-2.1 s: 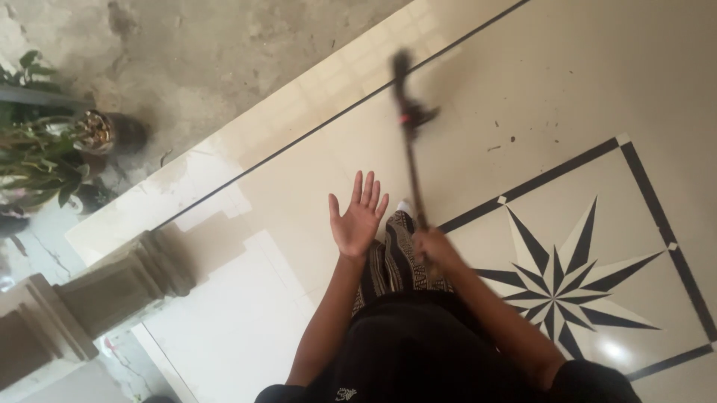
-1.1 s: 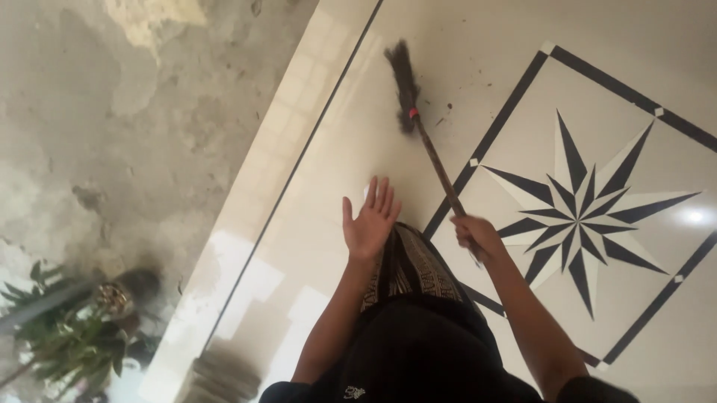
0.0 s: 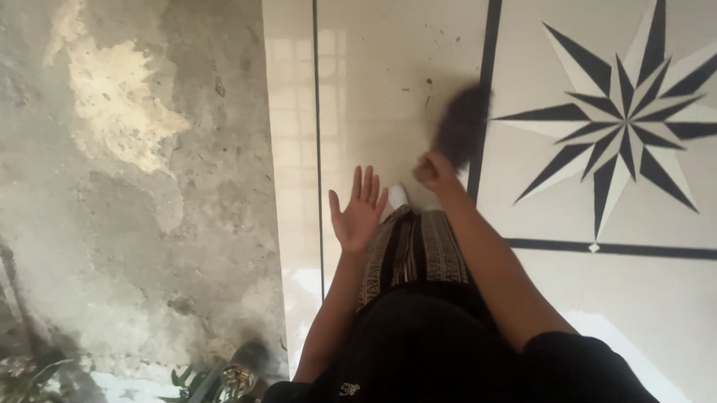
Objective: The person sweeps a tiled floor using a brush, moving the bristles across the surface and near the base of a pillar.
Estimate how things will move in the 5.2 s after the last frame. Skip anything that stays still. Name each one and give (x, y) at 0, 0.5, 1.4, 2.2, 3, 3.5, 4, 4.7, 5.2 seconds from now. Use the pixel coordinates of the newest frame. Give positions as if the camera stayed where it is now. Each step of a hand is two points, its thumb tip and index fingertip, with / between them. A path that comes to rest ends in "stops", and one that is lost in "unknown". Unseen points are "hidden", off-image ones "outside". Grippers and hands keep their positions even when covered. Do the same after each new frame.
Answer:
black-bristled broom with wooden handle: (448, 140) (400, 103) (555, 84) (429, 45) (399, 71) (552, 39) outside outside outside
left hand: (329, 192)/(360, 169) (351, 161)/(386, 143) (392, 98)/(427, 80) (363, 107)/(394, 78) (343, 102)/(378, 81) (383, 35)/(425, 25) outside outside outside
right hand: (424, 154)/(431, 161) (437, 181)/(439, 186) (551, 88)/(552, 98) (480, 125)/(488, 130) (452, 130)/(464, 137) (587, 150)/(573, 145) (565, 13)/(563, 19) outside outside

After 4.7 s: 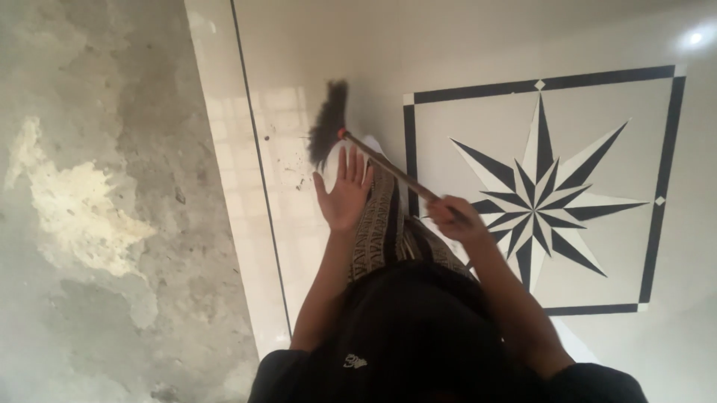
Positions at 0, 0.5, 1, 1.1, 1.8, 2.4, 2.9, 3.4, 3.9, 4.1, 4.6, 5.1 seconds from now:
black-bristled broom with wooden handle: (357, 143) (487, 86) (378, 40) (342, 56) outside outside outside outside outside outside outside outside
left hand: (312, 174)/(343, 150) (314, 107)/(347, 83) (279, 92)/(309, 65) (278, 90)/(308, 61) outside (257, 5)/outside outside outside outside outside outside outside
right hand: (441, 204)/(445, 211) (502, 110)/(500, 118) (369, 97)/(368, 99) (347, 109)/(350, 117) outside outside outside outside outside outside outside outside

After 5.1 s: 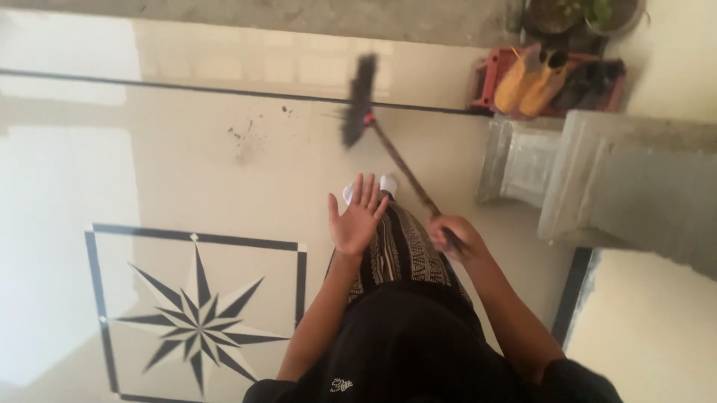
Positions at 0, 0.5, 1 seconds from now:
black-bristled broom with wooden handle: (378, 131) (383, 165) (272, 185)
left hand: (329, 194)/(362, 174) (281, 229)/(305, 202) (240, 265)/(254, 234)
right hand: (433, 223)/(435, 225) (390, 211)/(386, 203) (320, 225)/(325, 226)

